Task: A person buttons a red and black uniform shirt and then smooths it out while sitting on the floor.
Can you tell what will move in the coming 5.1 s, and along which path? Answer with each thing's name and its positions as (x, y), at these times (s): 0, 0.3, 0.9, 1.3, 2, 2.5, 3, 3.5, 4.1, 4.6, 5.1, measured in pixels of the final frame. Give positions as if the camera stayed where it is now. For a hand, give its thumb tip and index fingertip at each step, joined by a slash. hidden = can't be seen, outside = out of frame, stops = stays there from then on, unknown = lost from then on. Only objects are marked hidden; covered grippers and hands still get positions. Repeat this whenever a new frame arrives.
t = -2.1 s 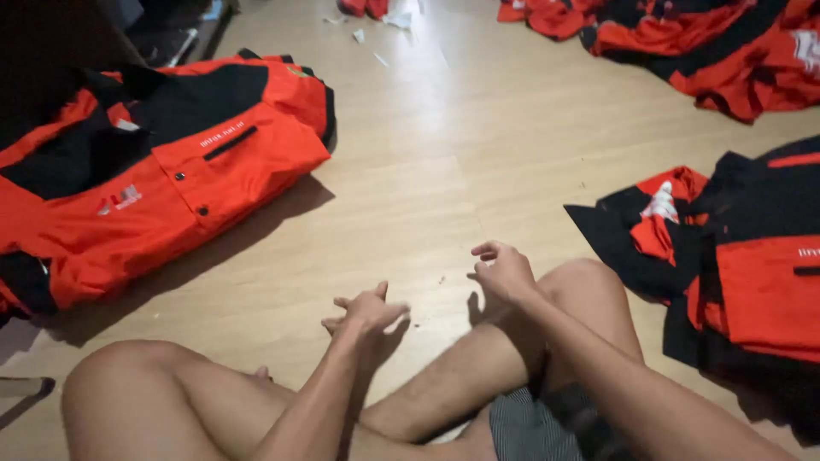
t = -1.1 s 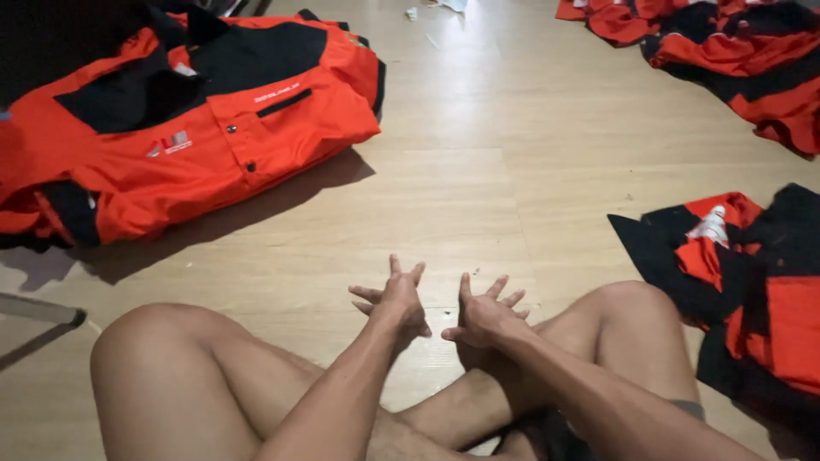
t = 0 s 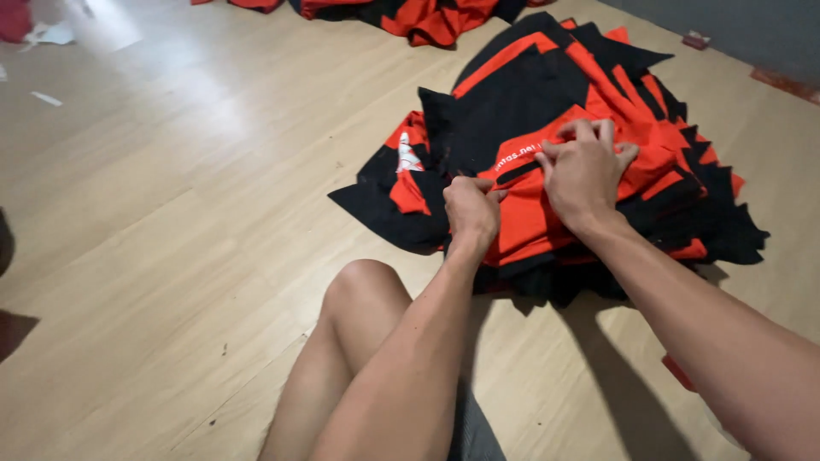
red and black short-sleeved uniform shirt: (541, 173) (514, 160) (467, 196) (350, 250) (325, 347) (282, 375) (283, 382) (253, 383) (218, 420) (169, 297) (206, 305)
left hand: (502, 193)/(493, 183) (447, 157)/(446, 135) (321, 220)/(324, 236) (134, 285)/(126, 269) (190, 352)/(187, 376) (190, 418)/(84, 433) (213, 361)/(209, 341) (115, 400)/(124, 369) outside outside (183, 406)/(155, 423)
right hand: (541, 159)/(542, 155) (528, 138)/(559, 122) (368, 228)/(366, 224) (238, 311)/(219, 298) (251, 391)/(268, 365) (293, 370)/(309, 349) (204, 427)/(239, 450) (288, 306)/(296, 278) (310, 271)/(319, 251) (172, 247)/(206, 165) (275, 318)/(303, 287)

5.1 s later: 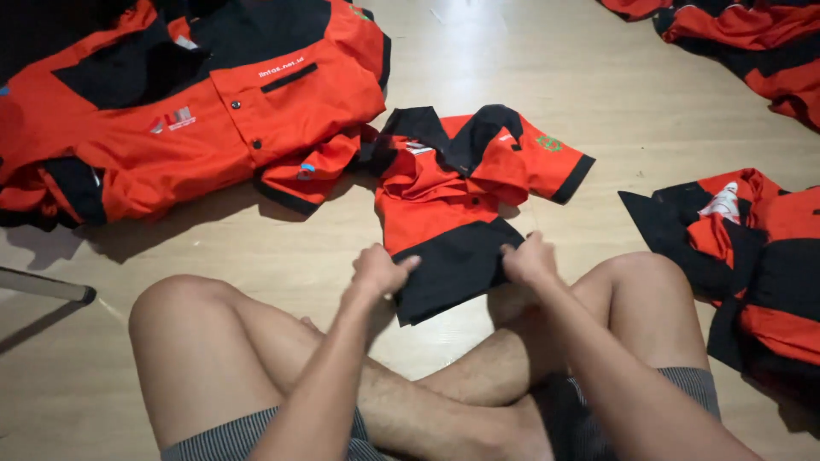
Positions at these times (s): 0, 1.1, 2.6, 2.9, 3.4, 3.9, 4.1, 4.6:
red and black short-sleeved uniform shirt: (448, 205) (452, 223) (441, 217) (433, 215) (430, 229) stops
left hand: (417, 259)/(384, 257) (373, 273)/(371, 266) (404, 219)/(394, 155) (405, 246)/(415, 240) (438, 314)/(425, 291) (422, 309)/(419, 297) (403, 285)/(410, 281) (382, 248)/(387, 250)
right hand: (500, 247)/(530, 239) (512, 237)/(505, 236) (458, 230)/(475, 193) (451, 267)/(461, 262) (462, 298)/(464, 291) (460, 303)/(460, 289) (466, 287)/(468, 273) (467, 287)/(471, 273)

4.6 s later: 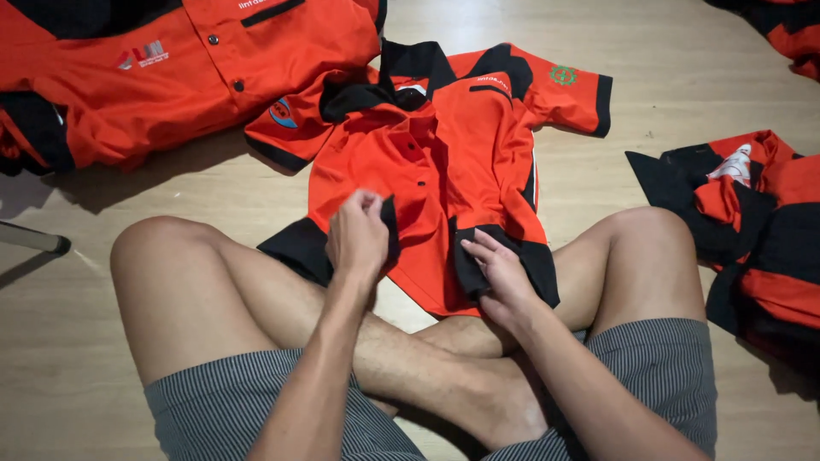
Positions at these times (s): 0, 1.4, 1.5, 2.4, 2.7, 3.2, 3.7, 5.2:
left hand: (374, 202)/(380, 204) (429, 256)/(428, 249) (427, 253)/(429, 248) (435, 245)/(433, 237) stops
right hand: (465, 245)/(469, 232) (458, 257)/(460, 230) (455, 259)/(457, 228) (437, 245)/(438, 230) (448, 247)/(449, 242) (444, 251)/(445, 244) (449, 254)/(450, 250) (440, 245)/(440, 238)

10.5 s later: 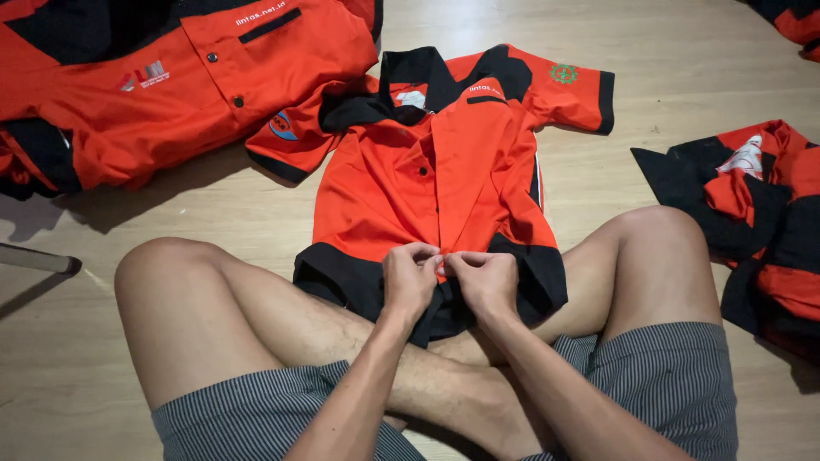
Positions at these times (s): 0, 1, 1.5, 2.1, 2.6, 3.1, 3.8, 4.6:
red and black short-sleeved uniform shirt: (433, 192) (435, 192) (434, 192) (431, 194) (433, 198) (437, 219) (443, 219) (445, 219)
left hand: (439, 260)/(440, 251) (440, 260)/(443, 251) (439, 263)/(440, 253) (441, 260)/(439, 255) (390, 280)/(376, 244) (389, 252)/(389, 240) (435, 245)/(441, 244) (442, 247)/(448, 241)
right hand: (446, 256)/(451, 252) (446, 256)/(447, 253) (445, 258)/(447, 251) (444, 259)/(445, 249) (456, 285)/(477, 246) (462, 247)/(488, 244) (447, 248)/(449, 242) (454, 246)/(456, 239)

